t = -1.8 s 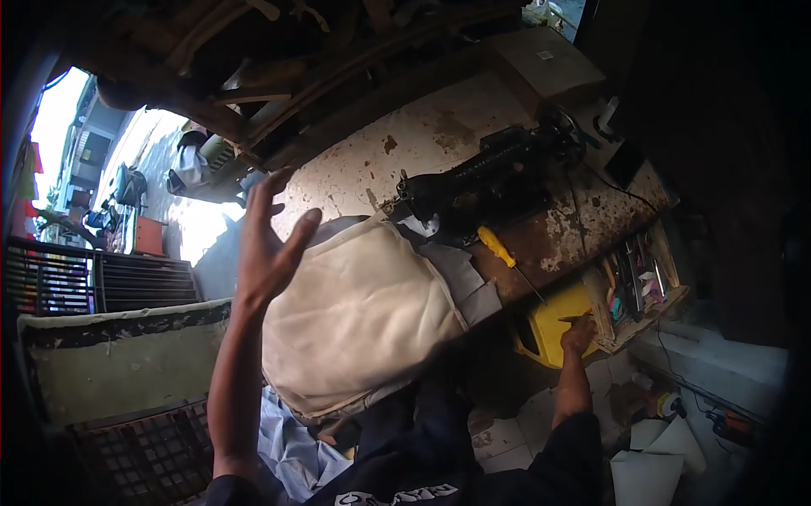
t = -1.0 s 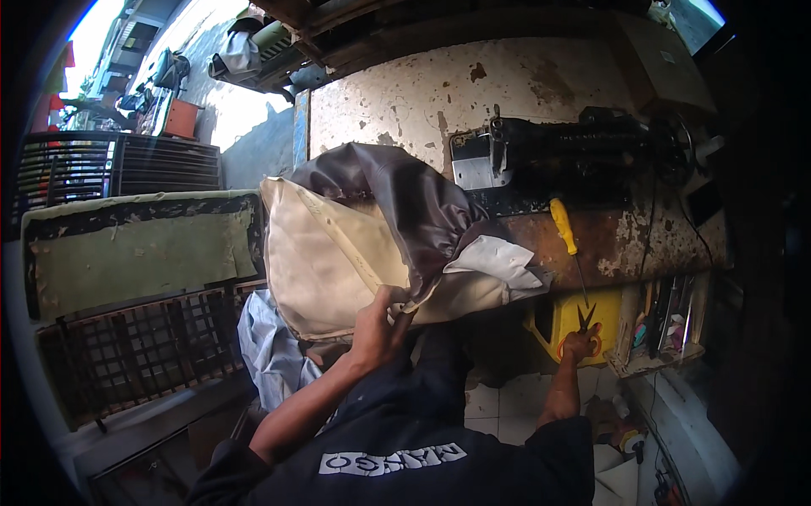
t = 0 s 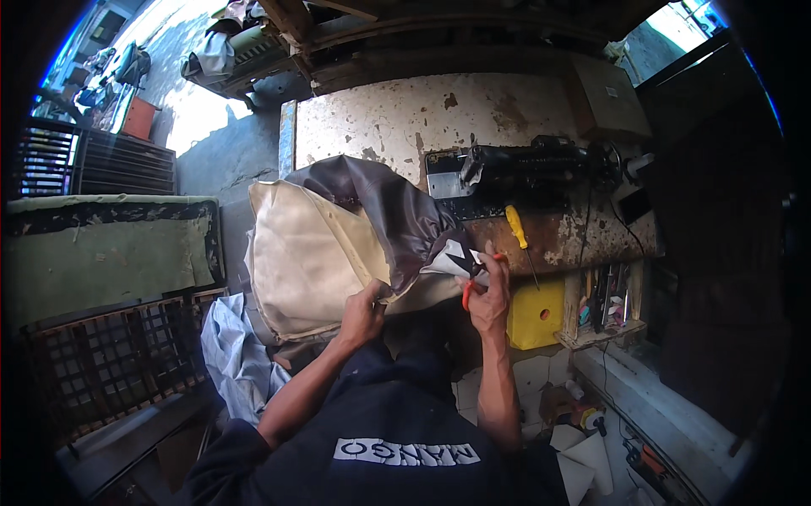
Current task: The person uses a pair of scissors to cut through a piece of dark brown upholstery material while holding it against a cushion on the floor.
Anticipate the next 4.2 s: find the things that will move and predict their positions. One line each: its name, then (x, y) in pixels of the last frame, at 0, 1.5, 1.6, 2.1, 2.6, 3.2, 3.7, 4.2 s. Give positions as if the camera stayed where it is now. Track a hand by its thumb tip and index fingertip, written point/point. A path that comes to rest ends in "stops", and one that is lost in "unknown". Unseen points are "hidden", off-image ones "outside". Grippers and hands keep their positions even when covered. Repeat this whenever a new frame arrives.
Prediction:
orange-handled scissors: (474, 272) (374, 348) (360, 378) (349, 421) (377, 384) (351, 425) (385, 479) outside
dark brown leather cushion cover with cream backing: (355, 247) (310, 390) (314, 401) (352, 392) (375, 367) (367, 375) (394, 368) (391, 411)
left hand: (384, 299)/(385, 291) (348, 457)/(341, 463) (352, 466)/(346, 472) (400, 447)/(397, 451) (420, 430)/(418, 436) (398, 434)/(393, 440) (439, 415)/(419, 427) outside
right hand: (465, 276)/(484, 253) (386, 365)/(365, 341) (371, 391)/(346, 371) (358, 424)/(331, 418) (390, 386)/(369, 385) (358, 429)/(344, 430) (394, 482)/(375, 483) outside

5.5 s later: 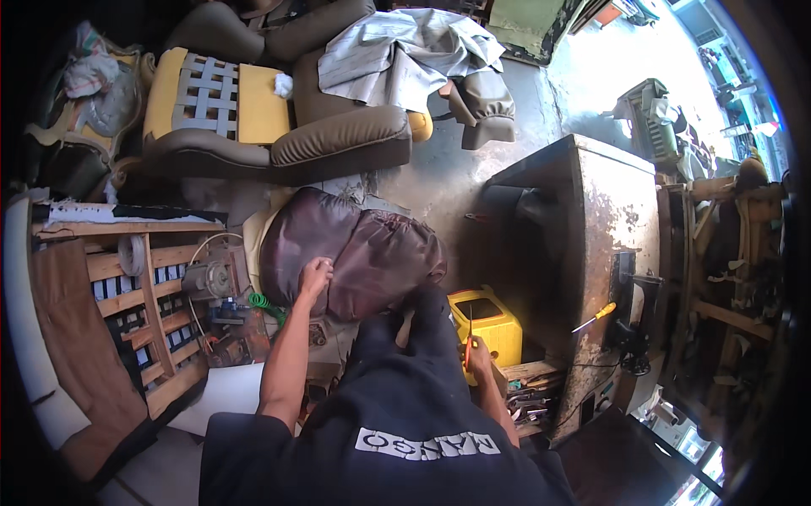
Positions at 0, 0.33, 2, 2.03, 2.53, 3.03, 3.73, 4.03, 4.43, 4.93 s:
orange-handled scissors: (469, 343) (478, 340) (501, 222) (496, 221) (424, 179) (406, 172) (425, 182) stops
dark brown leather cushion cover with cream backing: (351, 256) (337, 246) (337, 246) (337, 246) (337, 246) (338, 251) (346, 249) stops
yellow plastic stool: (485, 329) (485, 329) (458, 333) (461, 335) (471, 329) stops
left hand: (325, 263)/(329, 264) (321, 327)/(323, 329) (484, 298)/(475, 314) (484, 297)/(475, 314) (444, 249)/(440, 252) (429, 231)/(427, 232) (401, 251)/(406, 240) (407, 250)/(408, 240) (386, 271)/(388, 262) (401, 255)/(403, 247)
right hand: (459, 338)/(468, 331) (469, 339)/(472, 341) (505, 224)/(499, 219) (502, 224)/(496, 219) (431, 184)/(426, 178) (412, 179)/(406, 171) (410, 228)/(411, 229) (384, 221)/(388, 224) (384, 215)/(389, 218) (395, 209)/(397, 209)

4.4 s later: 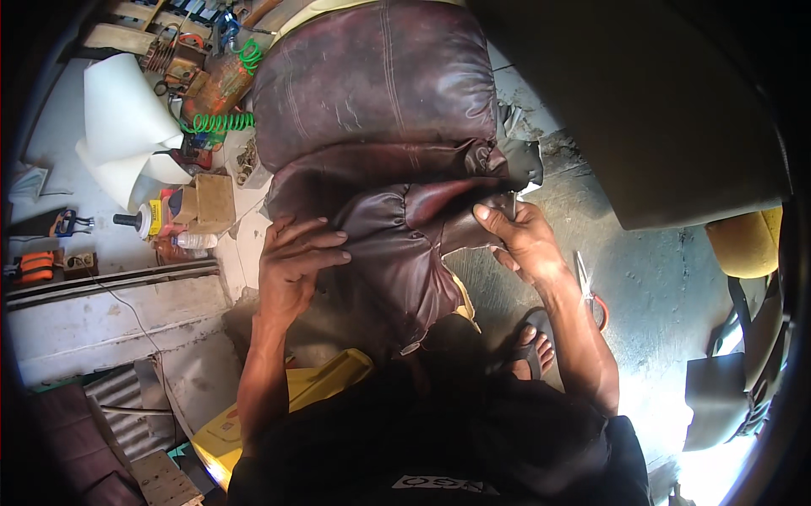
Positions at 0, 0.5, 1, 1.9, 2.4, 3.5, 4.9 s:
orange-handled scissors: (590, 295) (590, 295) (590, 295) (587, 315) (551, 364) (540, 356) (555, 350)
dark brown leather cushion cover with cream backing: (387, 164) (395, 156) (408, 156) (404, 156) (418, 153) stops
left hand: (323, 258)/(344, 257) (385, 286)/(405, 285) (465, 333)/(479, 331) (523, 299)/(543, 301) (533, 294)/(539, 285) (537, 289)/(536, 279) (541, 288)/(539, 277)
right hand: (479, 206)/(478, 225) (509, 236)/(510, 241) (535, 282)/(548, 279) (564, 323)/(576, 315) (517, 374)/(531, 366) (508, 366)/(522, 367) (511, 363)/(537, 352)

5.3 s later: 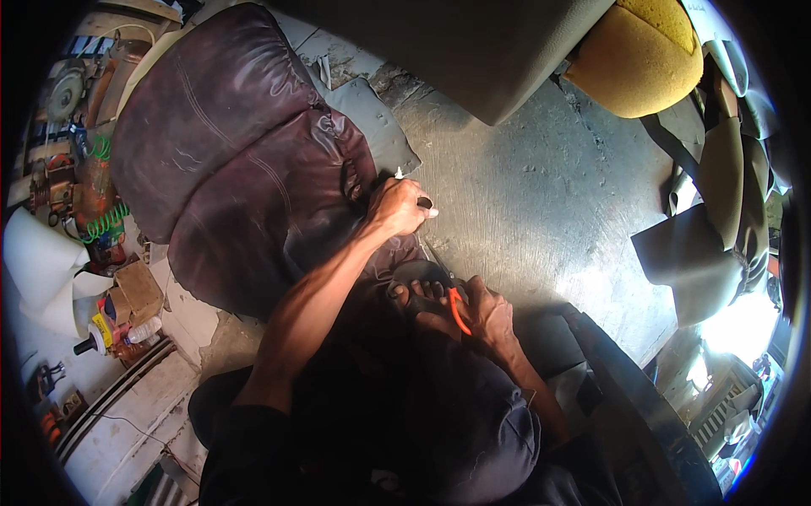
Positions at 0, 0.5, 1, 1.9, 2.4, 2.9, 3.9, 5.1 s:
orange-handled scissors: (450, 291) (445, 282) (444, 278) (440, 268) (436, 260) (432, 255) (424, 249) (416, 248)
dark brown leather cushion cover with cream backing: (253, 157) (251, 156) (251, 157) (248, 156) (247, 157) (246, 157) (246, 159) (239, 166)
small leather scrap with white backing: hidden hidden hidden hidden hidden hidden (412, 159) (554, 214)
left hand: (434, 214)/(427, 203) (437, 215)/(428, 202) (435, 207)/(426, 196) (435, 169)/(421, 160) unknown
right hand: (438, 316)/(461, 295) (437, 302)/(455, 278) (443, 289)/(461, 269) (445, 278)/(460, 261) (436, 271)/(458, 255) (429, 268)/(453, 250) (420, 257)/(443, 240) (412, 254)/(435, 237)

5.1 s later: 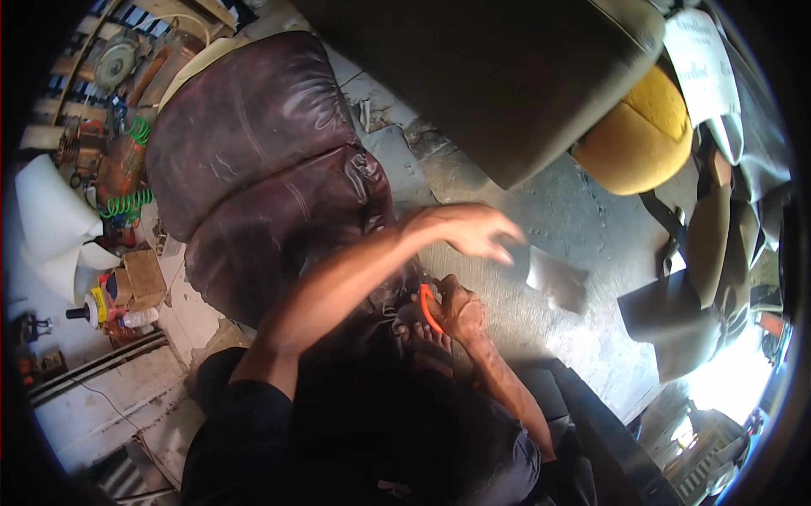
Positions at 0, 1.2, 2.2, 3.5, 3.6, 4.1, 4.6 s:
orange-handled scissors: (427, 293) (425, 280) (435, 284) (439, 276) (438, 275) (435, 273) (433, 264)
left hand: (498, 264)/(518, 235) (422, 229)/(422, 218) (431, 216)/(428, 209) (431, 211)/(429, 205) (433, 210)/(431, 203) (434, 208)/(427, 202) (439, 202)/(431, 196)
right hand: (423, 298)/(445, 286) (424, 286)/(442, 276) (433, 291)/(453, 281) (430, 285)/(454, 272) (431, 285)/(457, 272) (431, 282)/(453, 272) (430, 271)/(453, 261)

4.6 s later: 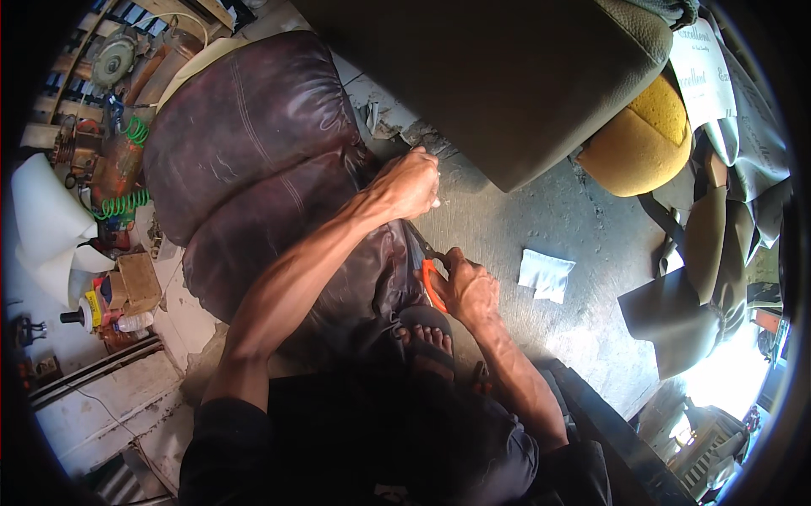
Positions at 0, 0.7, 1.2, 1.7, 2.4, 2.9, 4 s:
orange-handled scissors: (430, 266) (427, 251) (490, 264) (494, 266) (494, 266) (492, 266) (426, 327)
dark brown leather cushion cover with cream backing: (278, 183) (278, 183) (281, 186) (269, 192) (277, 212) (288, 219) (288, 216)
left hand: (434, 204)/(427, 198) (438, 192)/(432, 187) (421, 238)/(433, 202) (351, 296)/(348, 296) (387, 300)/(391, 267) (422, 291)/(433, 260) (446, 276)/(447, 258)
right hand: (427, 273)/(450, 262) (421, 258)/(448, 248) (479, 273)/(501, 269) (415, 215)/(427, 220) (436, 271)/(446, 285) (471, 288)/(480, 277) (421, 332)/(438, 325)

